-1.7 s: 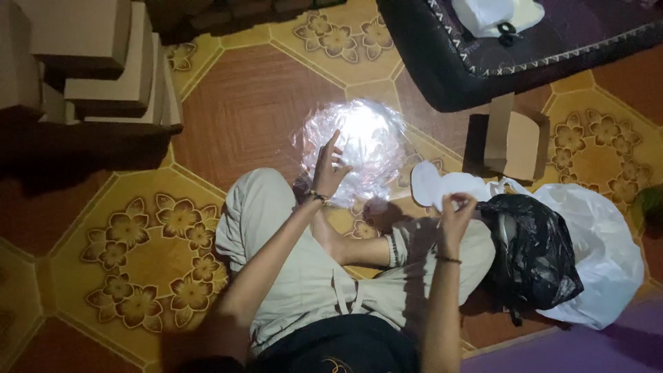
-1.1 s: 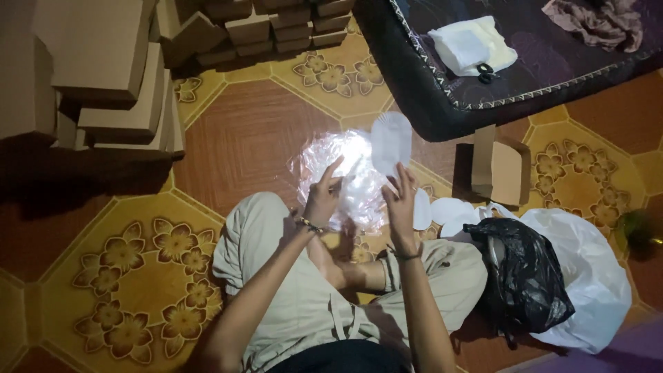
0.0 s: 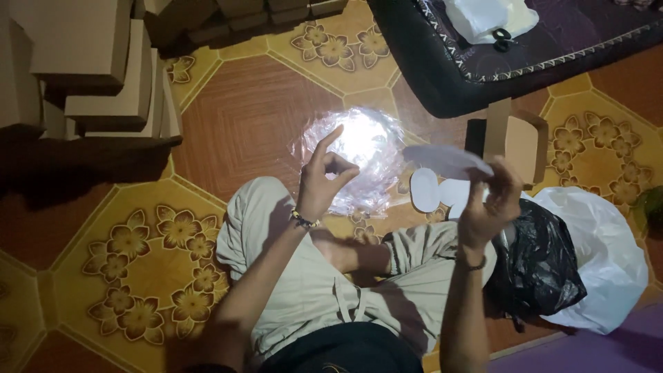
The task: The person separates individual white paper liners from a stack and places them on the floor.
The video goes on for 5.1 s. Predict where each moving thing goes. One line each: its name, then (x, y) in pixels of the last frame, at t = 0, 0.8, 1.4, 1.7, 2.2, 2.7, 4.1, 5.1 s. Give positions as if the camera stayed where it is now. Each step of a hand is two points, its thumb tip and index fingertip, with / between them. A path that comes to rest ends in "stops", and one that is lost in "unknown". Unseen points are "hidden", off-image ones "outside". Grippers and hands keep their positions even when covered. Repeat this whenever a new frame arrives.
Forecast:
white oval paper liner: (448, 161) (400, 161) (390, 161) (388, 169) (390, 156) (378, 157) (363, 179) (350, 154)
left hand: (358, 174)/(339, 128) (351, 173)/(355, 139) (348, 174)/(354, 141) (345, 174)/(350, 145) (345, 174)/(351, 139) (343, 169)/(357, 140) (353, 181)/(360, 140) (341, 161)/(300, 133)
right hand: (474, 168)/(493, 158) (437, 161)/(431, 157) (428, 160)/(418, 156) (422, 157)/(410, 154) (426, 149)/(414, 147) (407, 151)/(396, 149) (383, 169)/(372, 150) (375, 169)/(383, 164)

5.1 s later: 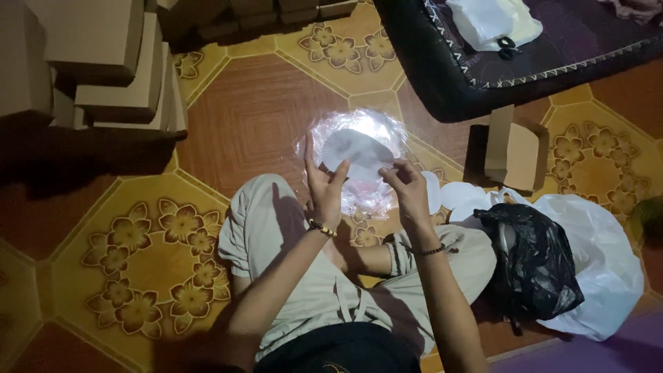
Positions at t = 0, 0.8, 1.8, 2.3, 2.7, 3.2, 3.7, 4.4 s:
white oval paper liner: (356, 154) (364, 160) (357, 160) (263, 115) stops
white oval paper liner: (430, 193) (430, 193) (430, 193) (430, 193) (430, 193) (430, 193) (430, 193) (445, 171)
left hand: (347, 161)/(307, 132) (365, 174)/(334, 135) (363, 182)/(345, 166) (265, 134)/(224, 126) (261, 136)/(225, 122) (335, 163)/(329, 148) (362, 174)/(359, 155) (353, 143)/(346, 127)
right hand: (380, 170)/(388, 166) (377, 177)/(383, 172) (376, 184)/(387, 162) (465, 180)/(469, 171) (437, 199)/(438, 193) (430, 203)/(446, 197) (434, 203)/(447, 197) (443, 180)/(446, 179)

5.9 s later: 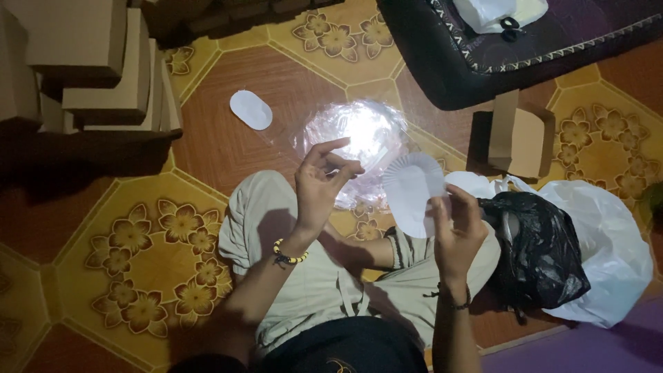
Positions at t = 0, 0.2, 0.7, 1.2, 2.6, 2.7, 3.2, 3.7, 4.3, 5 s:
white oval paper liner: (415, 194) (402, 195) (392, 192) (387, 192) (403, 187) (398, 185) (390, 177) (383, 172) (380, 170) (386, 165)
left hand: (359, 166)/(346, 140) (361, 168)/(348, 142) (368, 176)/(359, 148) (378, 188)/(372, 151) (371, 186)/(365, 141) (373, 186)/(365, 141) (366, 179)/(358, 135) (370, 182)/(360, 147) (370, 183)/(362, 155) (377, 194)/(368, 169)
right hand: (434, 199)/(446, 184) (425, 200)/(435, 184) (413, 197)/(421, 182) (404, 192)/(414, 173) (407, 182)/(423, 170) (405, 183)/(420, 171) (410, 182)/(411, 179) (410, 181)/(410, 177) (408, 182)/(409, 180) (408, 180)/(413, 183)

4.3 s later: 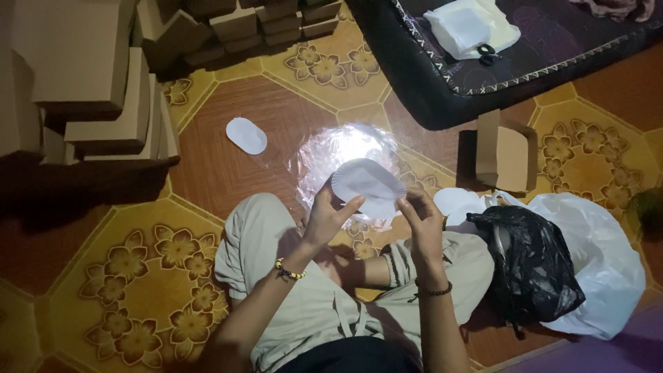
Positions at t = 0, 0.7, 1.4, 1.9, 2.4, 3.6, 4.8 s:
white oval paper liner: (368, 189) (373, 183) (253, 126) stops
white oval paper liner: hidden (453, 200) (453, 200) (453, 200) (447, 202) (432, 230) (405, 196)
clear plastic sheet: hidden hidden hidden hidden hidden (338, 182) (325, 164)
left hand: (361, 201)/(353, 174) (369, 211)/(359, 187) (247, 140)/(232, 131) (340, 173)/(339, 152) (368, 184)/(369, 170) (337, 188)/(340, 169) (325, 166)/(294, 133)
right hand: (398, 198)/(399, 196) (398, 197)/(403, 199) (435, 203)/(438, 193) (431, 203)/(436, 204) (424, 211)/(440, 197) (448, 210)/(437, 206) (403, 209)/(402, 206)

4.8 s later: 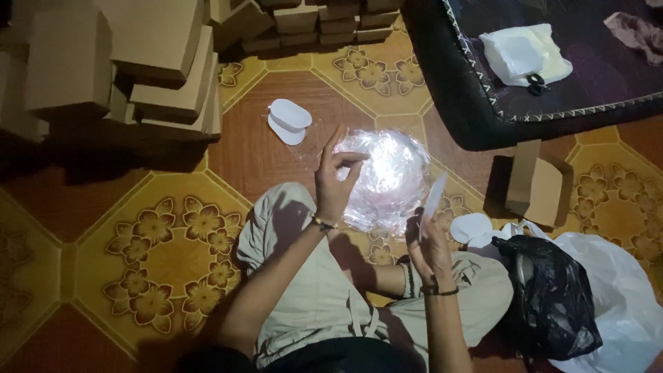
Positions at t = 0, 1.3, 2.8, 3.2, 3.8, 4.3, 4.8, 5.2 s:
white oval paper liner: (432, 204) (398, 175) (420, 196) (406, 197) (402, 199) (397, 200) (393, 200) (385, 205)
clear plastic sheet: (363, 161) (365, 165) (334, 128) (340, 139) (340, 139) (346, 145) (348, 148) (355, 157)
left hand: (362, 163)/(338, 126) (362, 162)/(361, 145) (367, 145)/(363, 130) (363, 151)/(352, 123) (373, 161)/(353, 126) (376, 171)/(357, 133) (376, 176)/(356, 135) (373, 179)/(352, 133)
right hand: (427, 217)/(426, 214) (416, 175)/(419, 174) (437, 203)/(444, 195) (422, 204)/(433, 191) (418, 210)/(427, 196) (411, 209)/(419, 195) (404, 209)/(413, 195) (401, 203)/(407, 185)

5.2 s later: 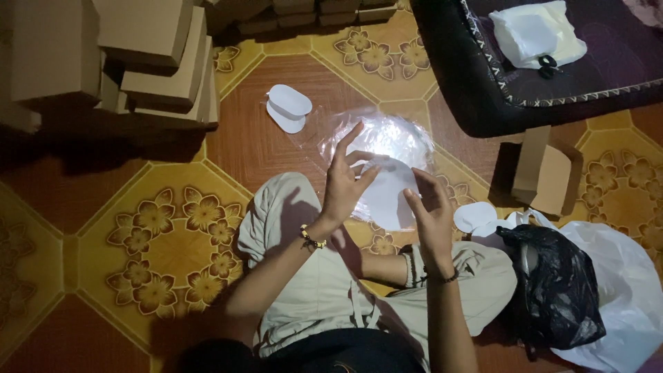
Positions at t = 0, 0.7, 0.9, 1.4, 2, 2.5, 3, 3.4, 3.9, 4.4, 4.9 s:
white oval paper liner: (388, 193) (398, 187) (396, 187) (393, 186) (393, 183) (396, 188) (382, 176) (384, 178) (382, 185) (282, 107) (267, 104)
clear plastic sheet: (357, 143) (377, 168) (378, 164) (386, 176) (392, 175) (395, 181) (382, 176) (384, 178) (382, 185) (284, 112) (268, 107)
left hand: (376, 165)/(355, 117) (385, 179)/(368, 139) (386, 181)/(372, 143) (376, 162)/(377, 130) (384, 166)/(379, 131) (390, 173)/(388, 135) (378, 177)/(372, 156) (380, 181)/(376, 165) (382, 200)/(374, 173) (283, 116)/(242, 94) (278, 116)/(241, 109)
right hand: (405, 191)/(412, 172) (412, 184)/(421, 178) (408, 184)/(417, 187) (406, 189)/(409, 190) (410, 195)/(410, 198) (405, 201)/(409, 203) (402, 202)/(407, 193) (417, 195)/(410, 190) (398, 195)/(397, 196) (392, 224)/(392, 215) (407, 221)/(407, 212)

